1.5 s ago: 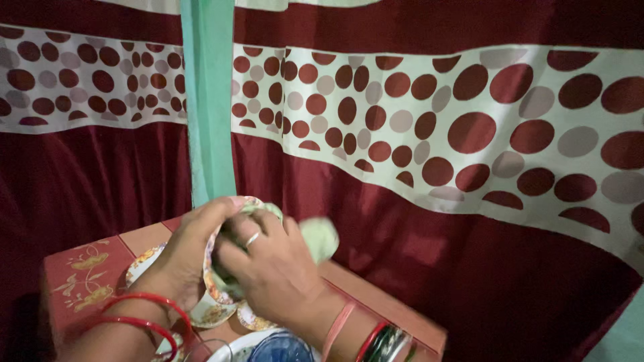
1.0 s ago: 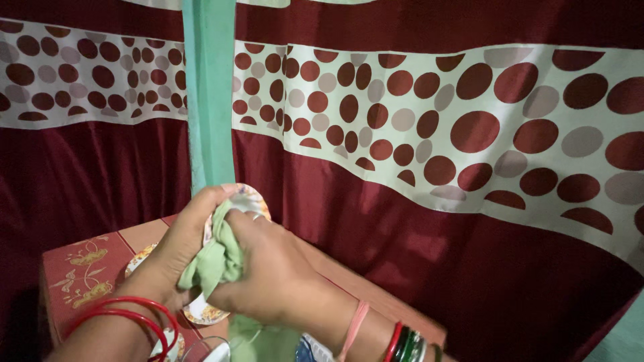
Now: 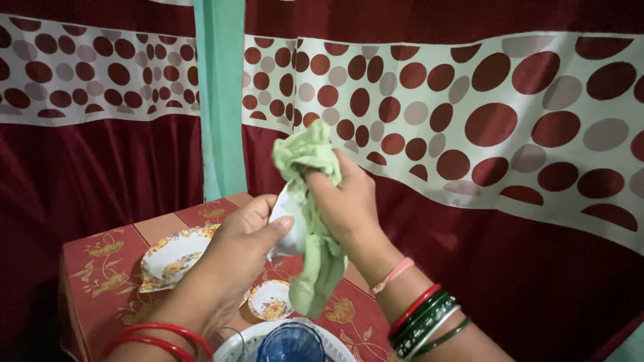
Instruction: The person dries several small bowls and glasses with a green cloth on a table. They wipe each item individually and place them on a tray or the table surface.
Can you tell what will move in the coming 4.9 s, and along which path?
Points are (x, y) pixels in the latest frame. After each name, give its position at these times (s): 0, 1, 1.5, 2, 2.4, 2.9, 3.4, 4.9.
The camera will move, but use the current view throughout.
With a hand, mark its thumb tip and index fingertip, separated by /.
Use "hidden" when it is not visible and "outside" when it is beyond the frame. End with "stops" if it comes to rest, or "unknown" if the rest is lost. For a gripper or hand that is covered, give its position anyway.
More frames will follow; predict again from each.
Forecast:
green cloth: (314, 206) (297, 225) (259, 209) (274, 211) (285, 205) (279, 205) (313, 215) (274, 241)
small floral bowl: (288, 219) (270, 228) (268, 224) (265, 219) (263, 215) (271, 216) (279, 217) (257, 189)
left hand: (289, 214)/(303, 213) (277, 223)/(289, 217) (268, 232)/(281, 207) (274, 214)/(282, 193) (278, 223)/(296, 198) (283, 221)/(295, 200) (285, 222)/(299, 206) (272, 164)/(281, 189)
right hand: (307, 175)/(310, 159) (292, 198)/(313, 182) (286, 233)/(259, 198) (274, 245)/(276, 208) (291, 208)/(304, 175) (288, 202)/(297, 179) (314, 187)/(319, 164) (293, 248)/(277, 215)

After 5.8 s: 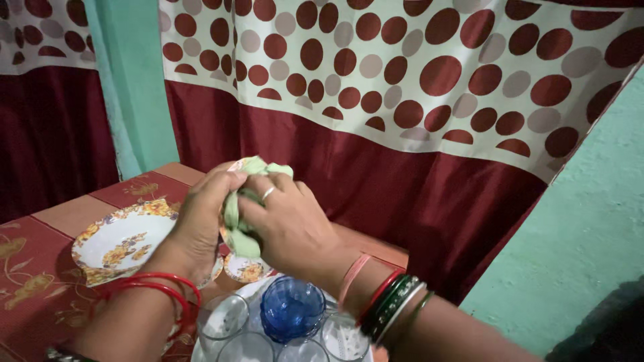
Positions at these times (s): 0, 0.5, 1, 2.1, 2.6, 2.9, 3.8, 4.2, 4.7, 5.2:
green cloth: (241, 206) (301, 191) (286, 201) (190, 192) (194, 181) (175, 201) (317, 239) (337, 276) (337, 284) (335, 283)
small floral bowl: (231, 191) (261, 211) (239, 233) (167, 187) (162, 179) (190, 146) (238, 231) (249, 226) (234, 238) (239, 229)
left hand: (236, 175)/(257, 171) (281, 165)/(302, 176) (259, 172)/(282, 183) (173, 155)/(204, 160) (180, 140)/(206, 150) (180, 121)/(206, 139) (240, 212)/(233, 218) (246, 229)/(242, 225) (238, 249)/(240, 244) (235, 246)/(248, 238)
right hand: (251, 230)/(232, 203) (301, 242)/(275, 231) (276, 247)/(246, 244) (197, 220)/(177, 205) (184, 208)/(149, 186) (165, 221)/(169, 164) (322, 245)/(317, 229) (346, 283)/(336, 267) (347, 294)/(338, 282) (345, 295)/(335, 283)

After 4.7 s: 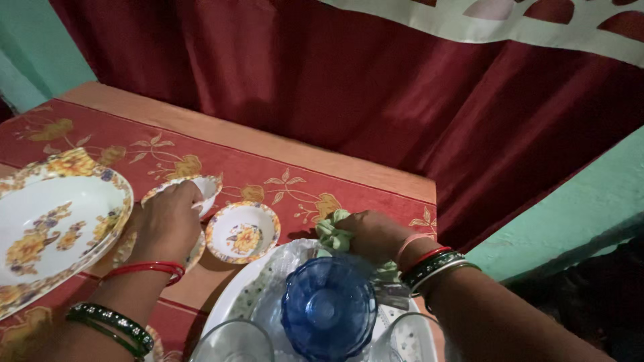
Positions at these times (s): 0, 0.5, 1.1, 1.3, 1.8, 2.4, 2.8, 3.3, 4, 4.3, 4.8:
small floral bowl: (186, 195) (190, 181) (198, 198) (192, 198) stops
small floral bowl: (243, 232) (243, 232) (243, 232) (243, 232) (250, 229) (243, 234) (234, 231) (223, 226) (234, 227) (241, 229) (238, 224)
left hand: (196, 207)/(197, 199) (190, 203)/(207, 189) (200, 229)/(214, 210) (207, 229)/(219, 204) (245, 262)/(250, 236) (244, 282)/(248, 250) (247, 280)/(241, 262) (249, 280)/(243, 256) (248, 283)/(239, 263) (248, 285)/(236, 269) (253, 283)/(242, 266)

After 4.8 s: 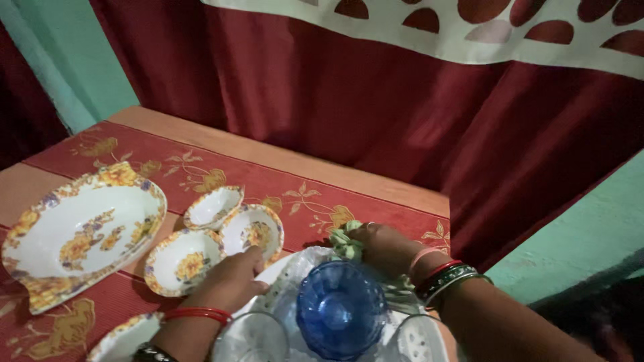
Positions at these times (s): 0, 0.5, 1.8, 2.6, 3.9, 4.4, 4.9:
green cloth: (346, 241) (355, 197) (314, 206) (343, 229) (134, 274) (138, 257) (204, 251)
small floral bowl: (252, 231) (227, 247) stops
large floral serving dish: (85, 235) (77, 231) (78, 203) stops
blue glass bowl: (340, 308) (340, 308) (340, 308) (313, 306) (123, 259) (102, 247) (62, 252)
left hand: (265, 289)/(256, 273) (191, 239)/(185, 200) (246, 244)/(252, 214) (286, 259)/(288, 253) (164, 190)/(207, 201) (107, 163)/(176, 182) (31, 167)/(79, 182)
right hand: (355, 254)/(344, 243) (363, 204)/(341, 183) (329, 218)/(307, 187) (363, 247)/(338, 216) (138, 326)/(122, 266) (103, 328)/(115, 236) (123, 237)/(180, 183)

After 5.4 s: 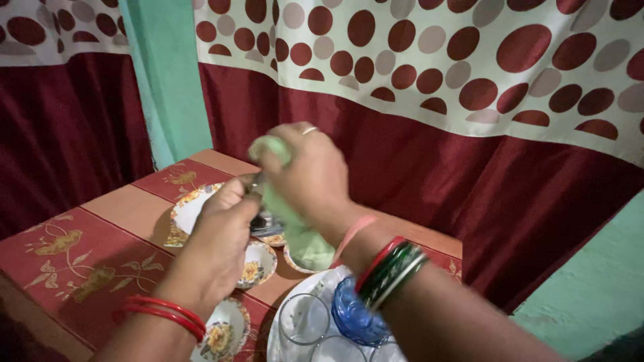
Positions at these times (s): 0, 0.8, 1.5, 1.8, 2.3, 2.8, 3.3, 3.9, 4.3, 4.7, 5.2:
green cloth: (290, 206) (234, 123) (269, 203) (246, 172) (255, 201) (284, 217) (319, 245) (320, 270) (328, 209) (279, 216) (244, 242)
blue glass bowl: (262, 209) (207, 153) (222, 170) (215, 183) (213, 163) (251, 156) (302, 170) (273, 209) (278, 211) (254, 202) (240, 171)
left hand: (265, 188)/(278, 180) (224, 113)/(235, 97) (239, 161)/(252, 150) (236, 172)/(250, 161) (229, 165)/(243, 160) (263, 157)/(274, 155) (279, 157)/(289, 158) (283, 169)/(283, 188) (277, 175)/(290, 185) (282, 154)/(302, 168) (270, 122)/(293, 153)
right hand: (256, 147)/(268, 135) (211, 128)/(222, 95) (234, 128)/(246, 118) (229, 163)/(234, 151) (236, 126)/(247, 124) (297, 133)/(311, 138) (346, 164)/(339, 168) (283, 228)/(287, 206) (342, 151)/(377, 149) (264, 248)/(287, 175) (231, 208)/(253, 171)

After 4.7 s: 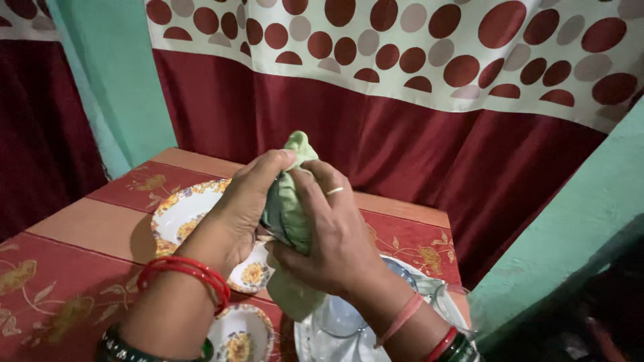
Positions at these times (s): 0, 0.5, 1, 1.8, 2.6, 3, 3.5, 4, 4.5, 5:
green cloth: (292, 216) (257, 250) (273, 239) (277, 206) (284, 181) (292, 196) (256, 180) (271, 175) (292, 192) (285, 200)
blue glass bowl: (276, 206) (261, 177) (250, 167) (254, 166) (260, 148) (252, 166) (250, 163) (247, 160) (263, 152) (260, 142)
left hand: (286, 150)/(304, 163) (266, 118)/(288, 148) (248, 113)/(257, 140) (255, 147)/(270, 145) (259, 125)/(272, 128) (252, 140)/(266, 148) (248, 161)/(261, 146) (254, 142)/(262, 138) (262, 141)/(269, 135) (235, 129)/(247, 129)
right hand: (279, 253)/(296, 173) (236, 216)/(253, 172) (258, 184)/(287, 162) (284, 120)/(299, 112) (284, 94)/(298, 85) (290, 125)/(297, 116) (241, 142)/(254, 120) (260, 108)/(273, 98) (289, 92)/(303, 94) (302, 106)/(312, 110)

